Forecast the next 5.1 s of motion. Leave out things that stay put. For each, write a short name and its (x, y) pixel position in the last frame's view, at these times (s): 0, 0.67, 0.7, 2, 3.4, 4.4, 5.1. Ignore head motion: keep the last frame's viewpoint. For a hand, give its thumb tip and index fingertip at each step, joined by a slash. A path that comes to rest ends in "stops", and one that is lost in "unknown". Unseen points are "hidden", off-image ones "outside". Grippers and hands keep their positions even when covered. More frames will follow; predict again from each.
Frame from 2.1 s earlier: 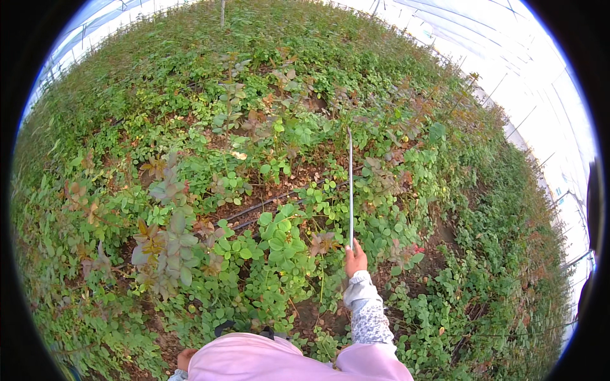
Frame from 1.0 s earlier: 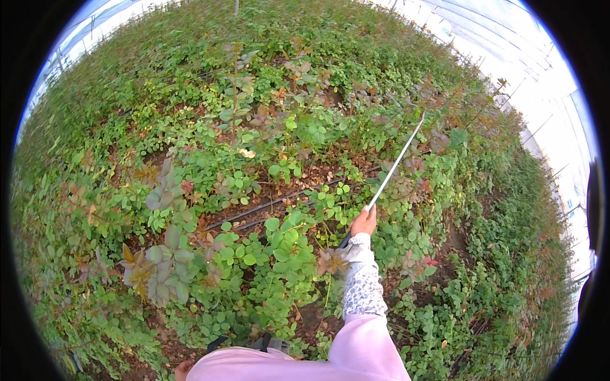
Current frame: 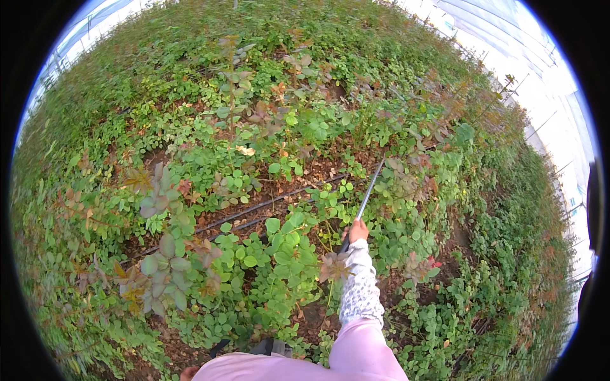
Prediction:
long metal pole pruner with black handle: (367, 196) (416, 231) (424, 229) (446, 219) (148, 361) (130, 352) (151, 361)
right hand: (356, 219)/(356, 216) (367, 299)/(382, 289) (373, 298)/(388, 288) (434, 271)/(445, 262) (132, 349)/(136, 342) (168, 367)/(173, 361) (162, 355)/(160, 349)

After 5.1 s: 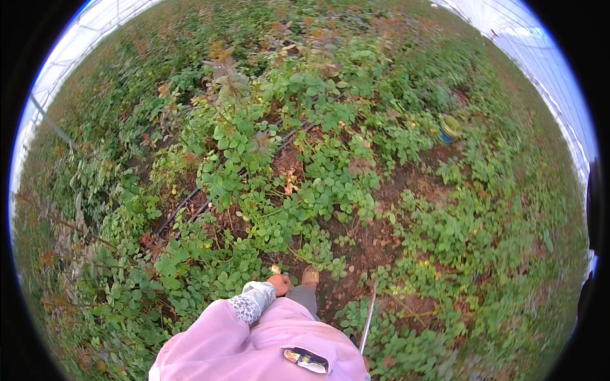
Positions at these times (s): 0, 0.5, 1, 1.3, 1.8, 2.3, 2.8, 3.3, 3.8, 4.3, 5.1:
long metal pole pruner with black handle: (368, 324) (405, 286) (394, 263) (406, 231) (381, 168) (372, 184) (315, 157) (322, 169) (298, 154) (299, 151) (309, 148)
left hand: (289, 285)/(289, 285) (238, 172)/(238, 172) (231, 170)/(227, 163) (239, 169)/(233, 168) (219, 153)/(217, 155) (223, 148)/(225, 150) (228, 169)/(226, 173) (231, 173)/(231, 178) (230, 174)/(231, 182) (226, 172)/(229, 179) (222, 169)/(224, 174)
right hand: (354, 356)/(358, 357) (394, 319)/(395, 323) (401, 299)/(404, 301) (415, 259)/(419, 261) (409, 206)/(409, 197) (402, 219)/(403, 207) (357, 181)/(352, 168) (358, 184)/(351, 174) (346, 170)/(337, 163) (345, 163)/(335, 157) (346, 166)/(339, 162)

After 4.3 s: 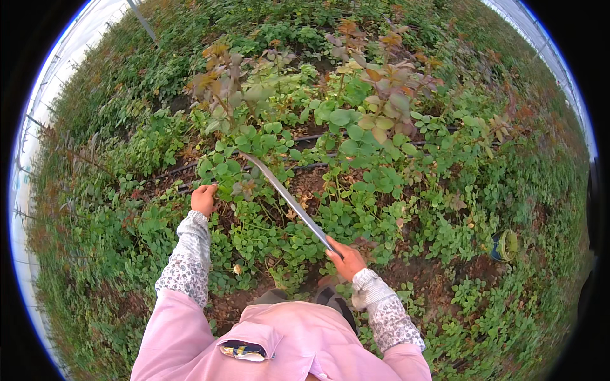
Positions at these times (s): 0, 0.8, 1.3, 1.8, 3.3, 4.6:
long metal pole pruner with black handle: (295, 206) (310, 208) (302, 187) (289, 202) (310, 242) (433, 313)
left hand: (214, 184)/(217, 189) (212, 179)/(215, 183) (216, 182)/(218, 187) (218, 183)/(221, 190) (234, 232)/(235, 237) (388, 243)/(380, 244)
right hand: (331, 252)/(330, 236) (330, 255)/(331, 242) (316, 235)/(320, 221) (300, 245)/(305, 230) (318, 293)/(325, 278) (413, 344)/(421, 338)

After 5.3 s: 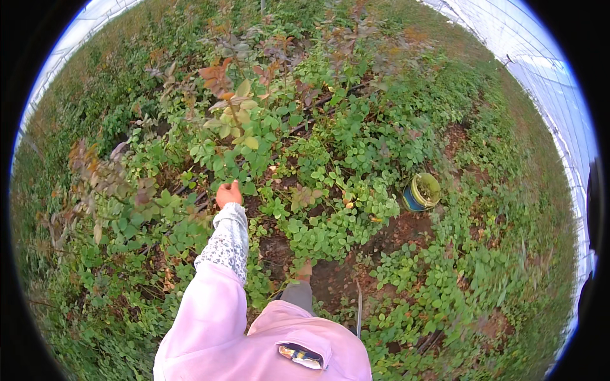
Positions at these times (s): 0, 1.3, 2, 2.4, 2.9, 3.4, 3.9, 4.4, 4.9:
long metal pole pruner with black handle: (359, 312) (392, 252) (424, 244) (435, 225) (466, 165) (434, 153) (434, 146) (423, 135) (429, 125)
left hand: (236, 182)/(231, 188) (270, 232)/(271, 236) (431, 177)/(425, 178) (377, 193)/(372, 196) (451, 185)/(444, 185) (446, 178)/(441, 177) (435, 158)/(429, 157) (421, 134)/(418, 134) (426, 121)/(424, 122)
right hand: (353, 350)/(361, 342) (391, 281)/(396, 278) (418, 265)/(418, 269) (431, 245)/(431, 246) (461, 175)/(462, 175) (428, 162)/(426, 163) (419, 178)/(412, 181) (410, 207)/(406, 211) (426, 195)/(422, 198)

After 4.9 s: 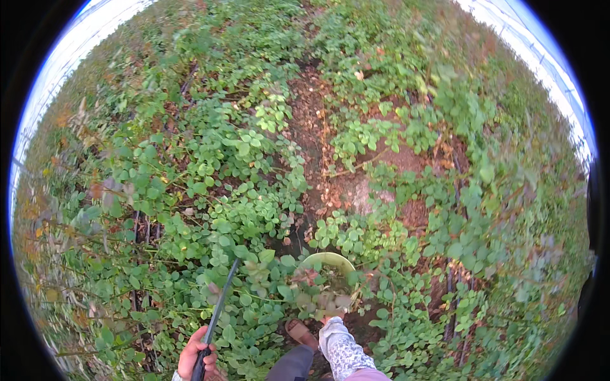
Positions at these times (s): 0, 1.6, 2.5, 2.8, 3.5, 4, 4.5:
long metal pole pruner with black handle: (218, 307) (226, 211) (219, 200) (263, 106) (302, 38) outside (342, 56)
yellow-green and blue bucket: (325, 284) (316, 58) (308, 86) stops
left hand: (202, 345)/(205, 328) (221, 229)/(221, 237) (199, 183)/(214, 178) (226, 55)/(254, 70) (137, 304)/(141, 308) (129, 297)/(129, 300) (208, 270)/(205, 270)
right hand: (331, 308)/(331, 310) (324, 40)/(321, 47) (312, 122)/(314, 129) (258, 149)/(254, 164) (340, 26)/(332, 33) (341, 9)/(339, 8) (367, 128)/(372, 133)

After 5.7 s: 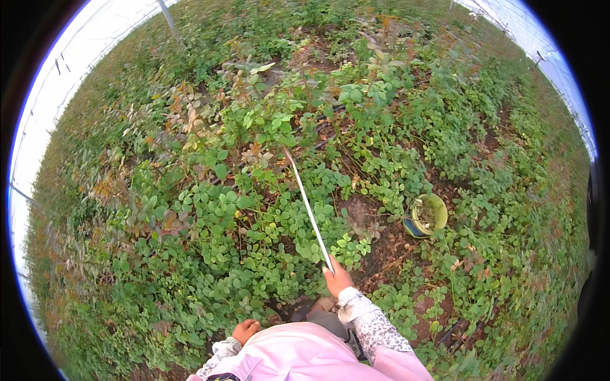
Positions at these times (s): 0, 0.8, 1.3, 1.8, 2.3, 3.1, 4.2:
long metal pole pruner with black handle: (314, 224) (301, 194) (296, 198) (302, 202) (355, 262) (352, 212) (393, 279)
left hand: (255, 322)/(257, 323) (250, 320)/(252, 318) (235, 327)/(237, 326) (235, 327)/(238, 326) (243, 318)/(245, 318) (232, 302)/(235, 303) (306, 290)/(304, 289)
right hand: (325, 270)/(330, 256) (314, 237)/(318, 222) (305, 238)/(310, 223) (311, 245)/(317, 230) (357, 292)/(361, 286) (351, 252)/(358, 241) (388, 283)/(385, 284)

